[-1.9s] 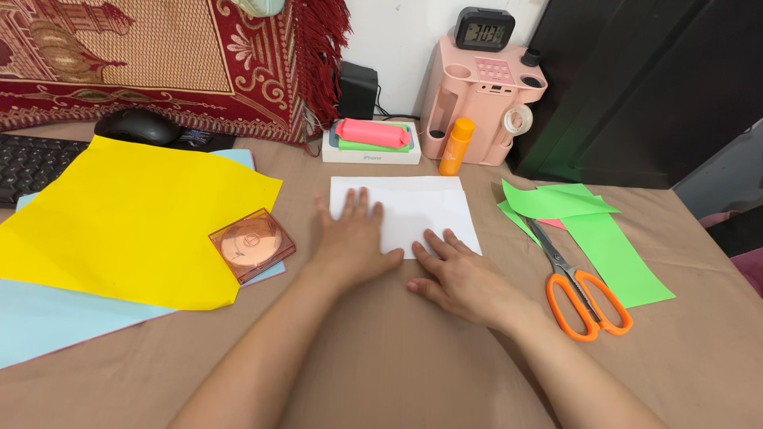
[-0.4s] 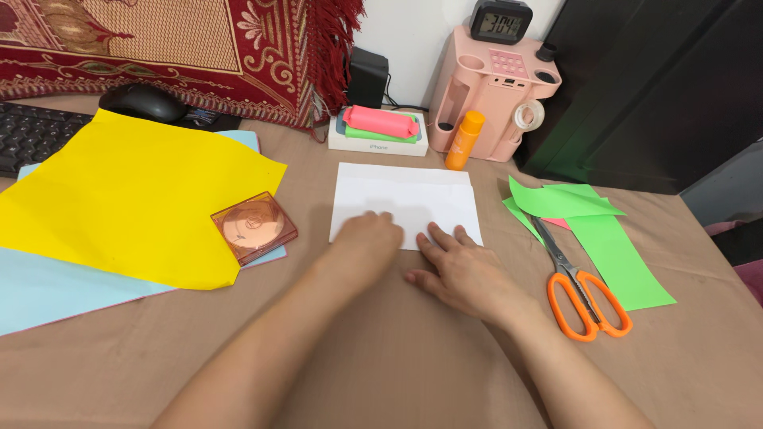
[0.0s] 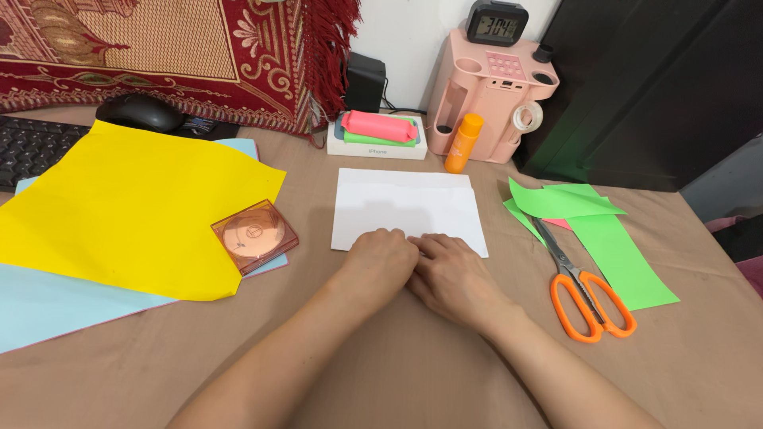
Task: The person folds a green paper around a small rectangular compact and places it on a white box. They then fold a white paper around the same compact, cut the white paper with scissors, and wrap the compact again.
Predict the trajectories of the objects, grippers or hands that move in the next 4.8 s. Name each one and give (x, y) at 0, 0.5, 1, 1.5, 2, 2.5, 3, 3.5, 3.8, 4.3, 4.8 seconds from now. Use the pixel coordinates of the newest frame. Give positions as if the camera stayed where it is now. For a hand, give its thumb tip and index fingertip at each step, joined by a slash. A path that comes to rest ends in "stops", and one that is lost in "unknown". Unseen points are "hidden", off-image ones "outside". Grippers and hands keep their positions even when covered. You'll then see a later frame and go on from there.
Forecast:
white paper sheet: (408, 212) (406, 213) (405, 214) (409, 209) (418, 206) (430, 201) (439, 198) (419, 203) (417, 200) (398, 192) (397, 181)
left hand: (395, 264)/(396, 260) (390, 265)/(392, 264) (393, 254)/(385, 252) (403, 245)/(401, 242) (396, 239)/(395, 228) (357, 215)/(353, 215) (404, 226)/(404, 204) (414, 229)/(413, 225) (413, 229)/(417, 227) (378, 206)/(382, 207) (362, 188)/(363, 187)
right hand: (409, 278)/(408, 258) (440, 272)/(468, 272) (433, 260)/(435, 237) (417, 254)/(419, 244) (425, 247)/(423, 238) (438, 241)/(438, 234) (446, 236)/(446, 228) (431, 238)/(427, 227) (438, 232)/(438, 224) (471, 231)/(473, 224) (513, 211)/(512, 204)

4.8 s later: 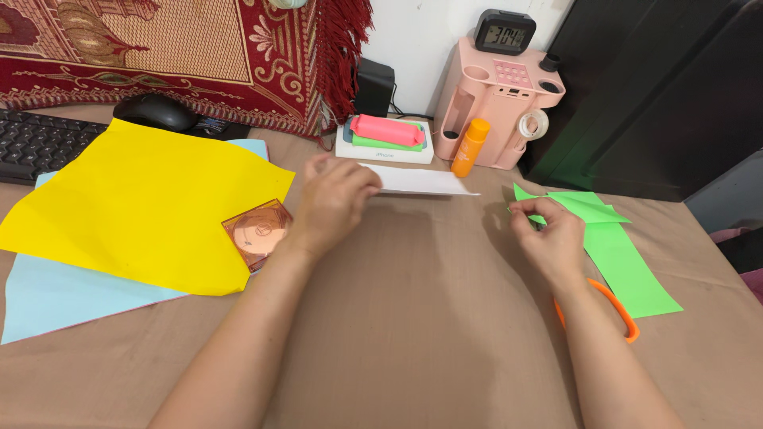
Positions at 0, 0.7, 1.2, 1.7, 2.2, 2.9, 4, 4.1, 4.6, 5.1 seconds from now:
white paper sheet: (405, 181) (427, 199) (427, 201) (423, 201) (406, 193) (415, 194) (420, 197) (424, 195) (448, 190) (437, 193)
left hand: (372, 187)/(372, 187) (426, 229)/(426, 222) (433, 234)/(429, 228) (427, 230)/(423, 227) (402, 214)/(399, 212) (419, 228)/(417, 223) (411, 229)/(411, 218) (407, 225)/(407, 212) (363, 195)/(360, 188) (429, 212)/(418, 190)
right hand: (518, 212)/(516, 206) (445, 234)/(442, 221) (446, 235)/(446, 228) (450, 234)/(452, 231) (488, 225)/(492, 222) (444, 237)/(440, 221) (452, 233)/(451, 222) (457, 230)/(457, 221) (487, 219)/(489, 213) (445, 237)/(447, 227)

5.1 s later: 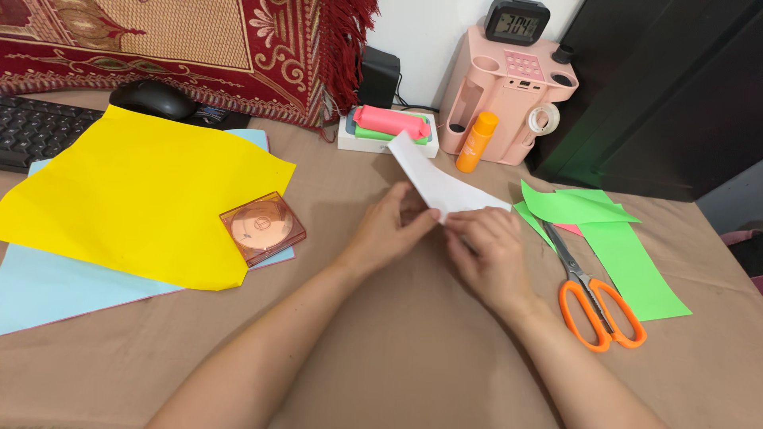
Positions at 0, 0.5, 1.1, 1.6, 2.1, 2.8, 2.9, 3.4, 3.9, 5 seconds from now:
white paper sheet: (444, 191) (443, 185) (460, 209) (453, 203) (448, 194) (444, 198) (444, 198) (442, 196) (437, 166) (421, 139)
orange-handled scissors: (577, 275) (577, 275) (577, 275) (577, 275) (577, 275) (577, 275) (577, 275) (582, 277) (605, 240) (485, 284)
curved green paper strip: (576, 209) (576, 209) (576, 209) (576, 209) (576, 209) (576, 209) (576, 209) (576, 209) (610, 170) (564, 229)
left hand: (435, 210)/(423, 187) (392, 189)/(397, 167) (460, 228)/(401, 162) (460, 236)/(397, 159) (381, 189)/(395, 168) (367, 198)/(376, 166) (371, 190)/(381, 167) (383, 188)/(377, 161) (379, 188)/(384, 153) (365, 165)/(362, 135)
right hand: (450, 236)/(452, 226) (470, 214)/(516, 172) (485, 218)/(485, 206) (484, 227)/(462, 216) (527, 202)/(520, 198) (547, 220)/(557, 207) (565, 237)/(576, 225) (590, 314)/(602, 279) (608, 259)/(594, 255) (523, 271)/(463, 290)

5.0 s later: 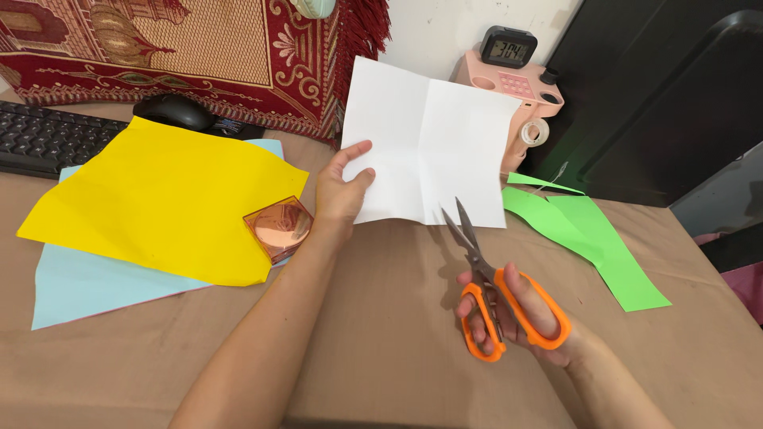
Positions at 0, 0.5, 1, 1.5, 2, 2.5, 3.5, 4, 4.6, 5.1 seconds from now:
white paper sheet: (424, 149) (430, 137) (425, 116) (414, 120) (424, 136) (429, 159) (420, 129) (422, 143) (417, 134) (417, 136)
orange-handled scissors: (484, 271) (483, 283) (464, 256) (451, 235) (459, 216) (468, 220) (461, 215) (466, 222) (453, 223) (453, 217)
left hand: (374, 171)/(371, 144) (369, 156)/(367, 116) (365, 157)/(348, 114) (365, 152)/(342, 110) (368, 159)/(352, 108) (370, 182)/(343, 144) (368, 165)/(360, 131) (370, 172)/(358, 134) (364, 169)/(346, 124) (366, 168)/(347, 125)
right hand: (517, 264)/(463, 284) (520, 274)/(461, 297) (499, 251)/(451, 270) (485, 234)/(444, 256) (498, 236)/(441, 242) (496, 228)/(442, 255) (499, 237)/(441, 252) (494, 229)/(441, 248) stops

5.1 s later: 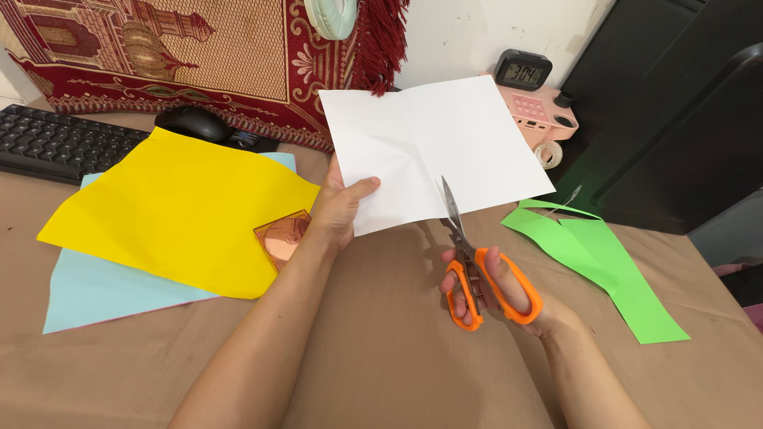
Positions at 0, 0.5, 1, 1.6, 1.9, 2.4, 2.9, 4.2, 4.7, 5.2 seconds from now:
white paper sheet: (429, 153) (430, 149) (429, 151) (429, 154) (435, 161) (431, 162) (430, 163) (446, 174) stops
left hand: (377, 182)/(361, 139) (377, 181)/(361, 139) (376, 182)/(362, 139) (374, 184)/(363, 141) (375, 178)/(366, 159) (372, 188)/(369, 140) (370, 189)/(367, 141) (380, 198)/(380, 151) stops
right hand: (499, 247)/(445, 262) (502, 248)/(446, 262) (498, 245)/(446, 270) (498, 249)/(450, 266) (494, 254)/(454, 271) (493, 251)/(453, 274) (489, 254)/(453, 277) (487, 240)/(454, 276) (484, 243)/(452, 274) (480, 244)/(455, 270)

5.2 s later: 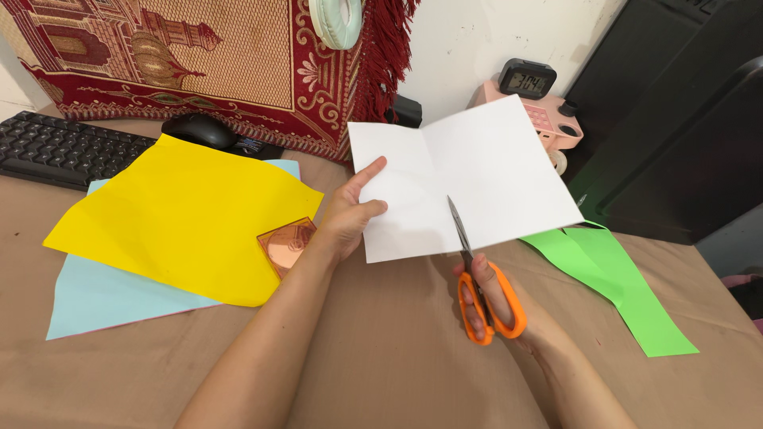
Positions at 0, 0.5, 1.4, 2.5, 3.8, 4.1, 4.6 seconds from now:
white paper sheet: (452, 184) (458, 187) (459, 196) (474, 205) (467, 209) (469, 215) (468, 218)
orange-handled scissors: (469, 260) (473, 258) (475, 257) (487, 247) (484, 250) (485, 242) (482, 241)
left hand: (386, 207)/(386, 161) (392, 211)/(393, 165) (397, 215)/(402, 169) (410, 222)/(417, 176) (411, 206)/(403, 161) (414, 212)/(412, 170) (398, 187)/(381, 146)
right hand: (483, 253)/(458, 278) (486, 245)/(458, 277) (482, 245)/(473, 289) (506, 240)/(475, 288) (488, 240)/(474, 283) (491, 234)/(473, 277) (491, 240)/(465, 273)

